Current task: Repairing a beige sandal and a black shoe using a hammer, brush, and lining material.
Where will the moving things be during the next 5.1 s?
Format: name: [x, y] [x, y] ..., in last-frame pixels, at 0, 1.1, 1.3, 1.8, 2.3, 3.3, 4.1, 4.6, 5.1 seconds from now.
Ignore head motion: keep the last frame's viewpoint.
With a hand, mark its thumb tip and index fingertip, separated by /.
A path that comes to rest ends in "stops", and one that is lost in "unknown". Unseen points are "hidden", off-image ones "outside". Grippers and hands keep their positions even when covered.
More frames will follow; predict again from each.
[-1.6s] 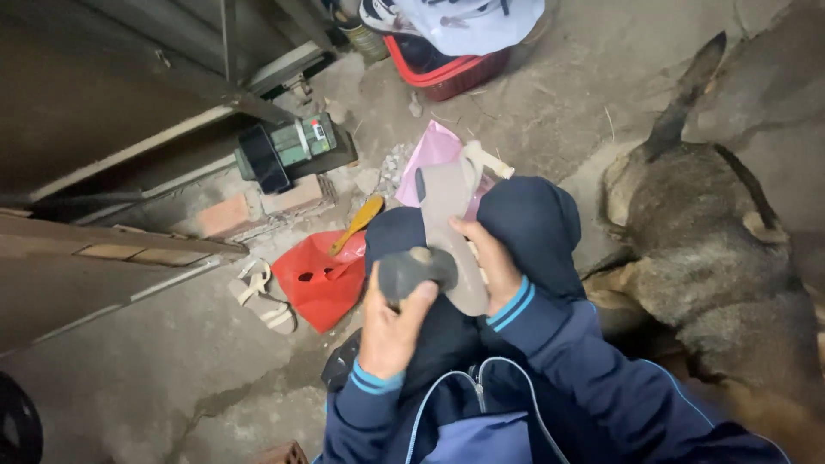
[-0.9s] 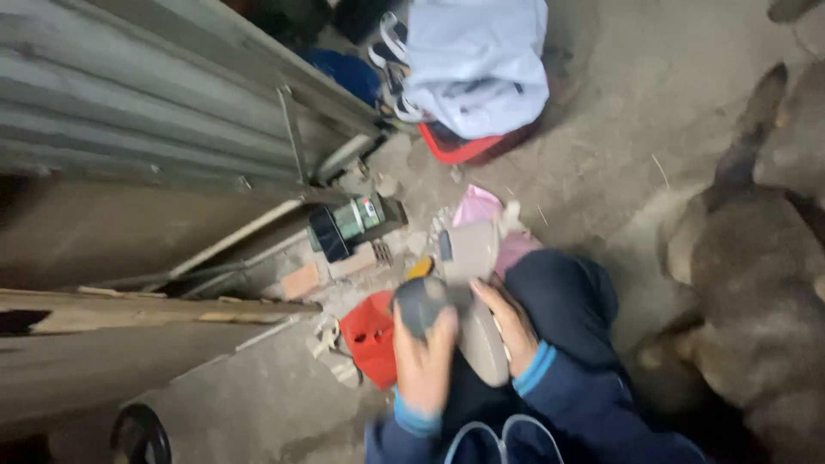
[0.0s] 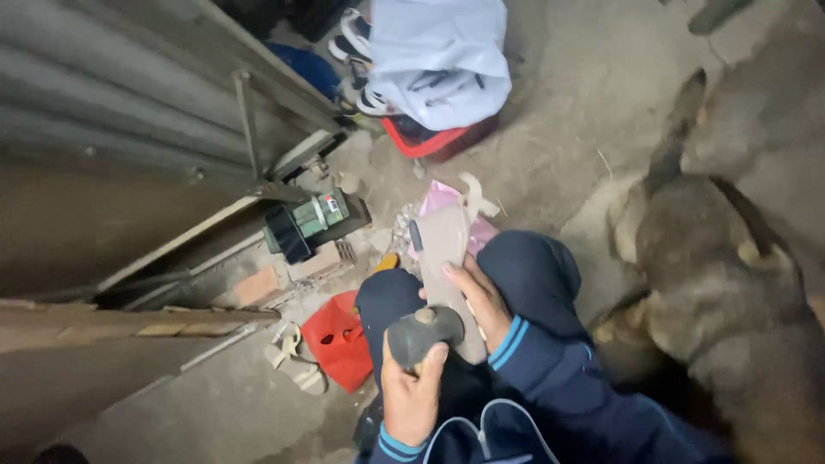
beige strappy sandal: [449, 273] [467, 282] [417, 289] [325, 339] [257, 353] outside [304, 359] [309, 383] [309, 364]
rubber mallet with wooden handle: [423, 342] [399, 327] [385, 337] [304, 411] [268, 445] outside [295, 401] [278, 422] [285, 417]
pink plastic bag: [449, 209] [449, 209] [449, 209] [449, 209] [438, 238] [204, 398] [317, 153] [252, 242] [277, 274]
left hand: [429, 329]/[414, 299] [405, 362]/[339, 304] [370, 388]/[309, 323] [289, 410]/[238, 385] [238, 428]/[199, 414] outside [265, 427]/[224, 396] [258, 446]/[217, 412] [272, 423]/[223, 412]
right hand: [445, 270]/[431, 249] [456, 302]/[454, 279] [415, 307]/[420, 289] [417, 246]/[415, 221] [457, 239]/[456, 234] [154, 383]/[143, 360] [198, 201]/[204, 230] [228, 205]/[225, 217] [289, 279]/[277, 280]

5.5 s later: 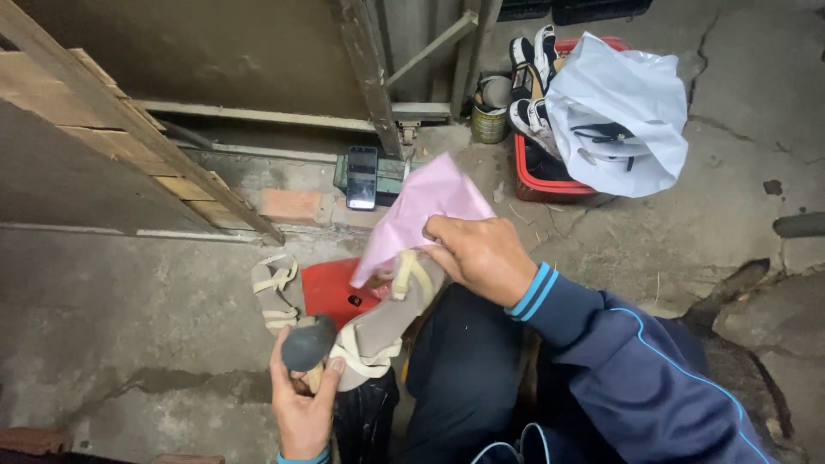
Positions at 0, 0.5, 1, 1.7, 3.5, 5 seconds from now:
beige strappy sandal: [384, 322] [388, 308] [371, 283] [363, 293] hidden [504, 209]
beige strappy sandal: [277, 293] [277, 293] [277, 293] [277, 293] [275, 290] [343, 255]
rubber mallet with wooden handle: [311, 358] [328, 341] [324, 310] [289, 317] [370, 316] [370, 316]
pink plastic bag: [423, 213] [418, 221] [390, 215] [395, 233] [500, 240] [504, 230]
left hand: [337, 363]/[285, 329] [352, 342]/[299, 313] [344, 302]/[294, 278] [316, 318]/[263, 287] [291, 291]/[271, 293] [373, 266]/[351, 244]
right hand: [424, 251]/[437, 239] [425, 263]/[423, 253] [423, 269]/[418, 256] [441, 240]/[436, 242] [570, 268]/[575, 266] [564, 220]/[566, 223]

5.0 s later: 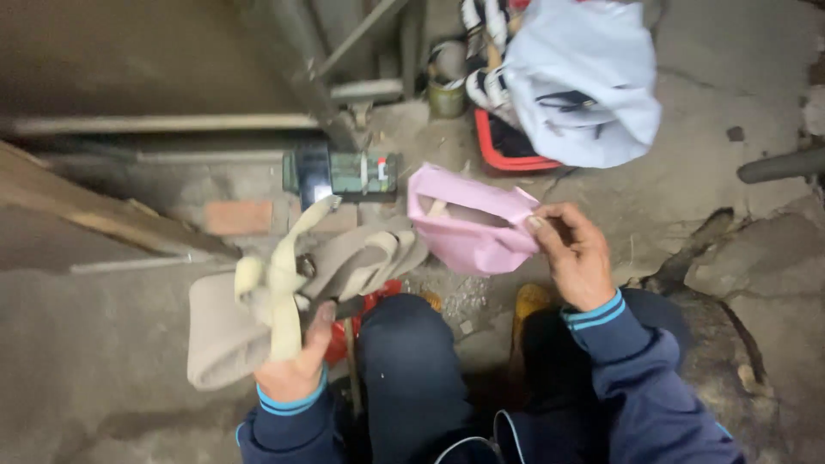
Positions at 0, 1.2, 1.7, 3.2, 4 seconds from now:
beige strappy sandal: [297, 290] [514, 430] [534, 406] hidden hidden
rubber mallet with wooden handle: [352, 361] [352, 361] [352, 361] [352, 361] [266, 461]
pink plastic bag: [470, 229] [511, 271] [517, 273] [198, 334] [198, 334]
left hand: [331, 303]/[301, 286] [514, 416]/[473, 375] [551, 374]/[502, 301] [264, 366]/[251, 367] [304, 462]/outside
right hand: [532, 219]/[534, 222] [621, 428]/[600, 421] [599, 409]/[582, 404] [670, 297]/[672, 295] [666, 284]/[667, 285]

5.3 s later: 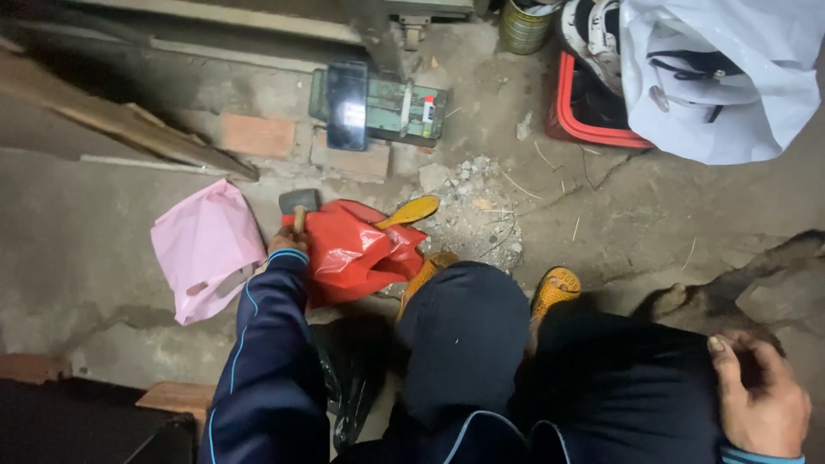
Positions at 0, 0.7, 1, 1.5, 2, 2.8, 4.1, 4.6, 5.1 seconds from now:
rubber mallet with wooden handle: [299, 213] [320, 204] stops
yellow shoe brush: [411, 211] [423, 192] [357, 218] [332, 211] [372, 173] [395, 203] [666, 407] [814, 434] outside
red plastic bag: [358, 253] [358, 253] [358, 253] [357, 246] [425, 204] [420, 208] [450, 227] stops
black slide shoe: hidden hidden hidden [365, 252] [365, 252] [418, 230] outside outside outside
left hand: [304, 233]/[299, 230] [396, 216]/[393, 206] [367, 246]/[335, 228] [342, 241]/[341, 244] [380, 201]/[380, 221] [406, 233]/[405, 232] [580, 396]/[570, 330] [691, 420]/[699, 370] [711, 437]/[741, 402]
right hand: [718, 345]/[731, 339] [712, 336]/[728, 334] [487, 277]/[486, 256] [388, 270]/[388, 264] [443, 260]/[441, 264] [399, 230]/[411, 234] outside outside/[782, 388] outside/[816, 420]

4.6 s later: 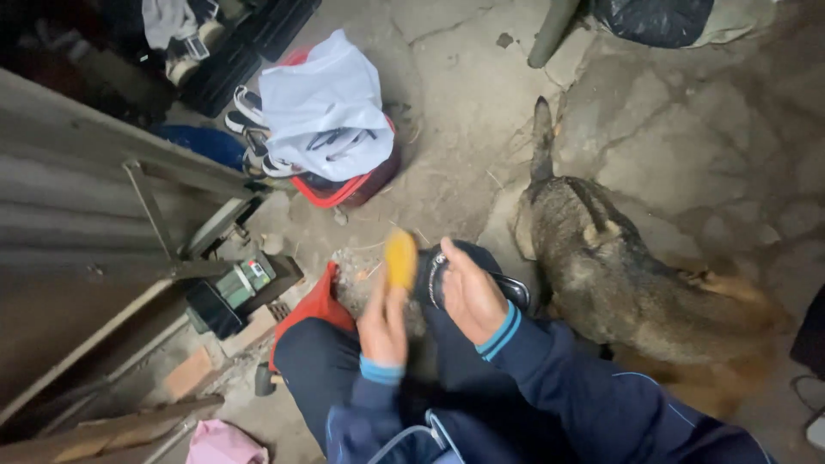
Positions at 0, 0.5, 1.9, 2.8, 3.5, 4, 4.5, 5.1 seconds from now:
yellow shoe brush: [400, 260] [424, 263] [414, 261] [415, 297] [433, 297] [426, 292] [461, 320] [479, 271]
black slide shoe: [454, 278] [445, 272] [433, 283] [421, 286] [426, 282] [431, 281] [435, 263] [474, 251]
left hand: [408, 302]/[394, 272] [425, 299]/[411, 270] [412, 296]/[400, 264] [417, 321]/[411, 294] [426, 317]/[428, 297] [425, 318]/[435, 308] [453, 362]/[448, 321] [461, 303]/[452, 277]
right hand: [439, 237]/[413, 246] [465, 230]/[417, 248] [504, 304]/[483, 271] [453, 322]/[451, 283] [473, 315]/[452, 281] [462, 318]/[466, 280] [459, 307]/[483, 262] [530, 259]/[515, 244]

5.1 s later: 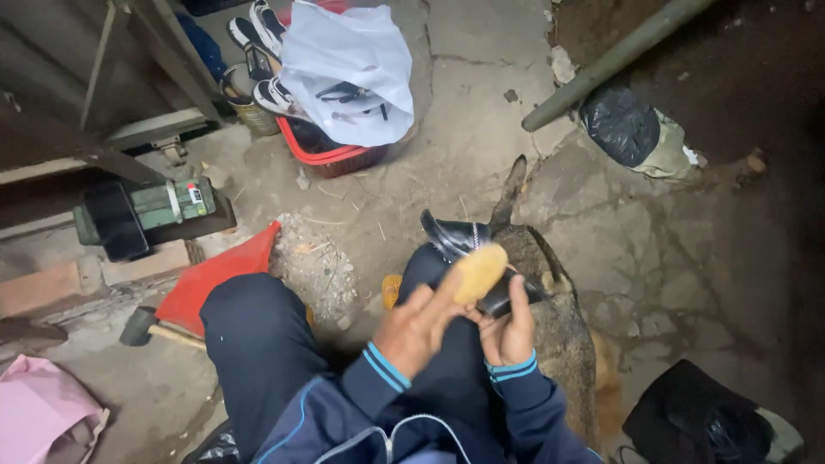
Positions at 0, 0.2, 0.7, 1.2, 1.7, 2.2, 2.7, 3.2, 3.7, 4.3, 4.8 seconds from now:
yellow shoe brush: [477, 275] [450, 246] [450, 255] [438, 258] [440, 259] [450, 283] [433, 241] [406, 236] [422, 226] [417, 221] [409, 238]
black slide shoe: [477, 255] [478, 269] [473, 274] [470, 278] [461, 288] [438, 266] [452, 277] [447, 278] [464, 277] [468, 284] [467, 288]
left hand: [449, 299]/[449, 272] [430, 270]/[424, 245] [428, 275]/[421, 257] [415, 278]/[412, 259] [407, 291]/[409, 269] [420, 311]/[423, 274] [415, 282]/[415, 249] [397, 284]/[399, 261] [408, 265]/[407, 232] [410, 258]/[409, 226] [395, 270]/[394, 243]
right hand: [515, 280]/[501, 264] [541, 287]/[495, 267] [524, 291]/[497, 269] [495, 313]/[496, 267] [472, 340]/[478, 284] [455, 332]/[461, 279] [461, 331]/[463, 285] [470, 324]/[467, 286] [474, 325]/[486, 282] [494, 335]/[492, 313] [486, 330]/[482, 304]

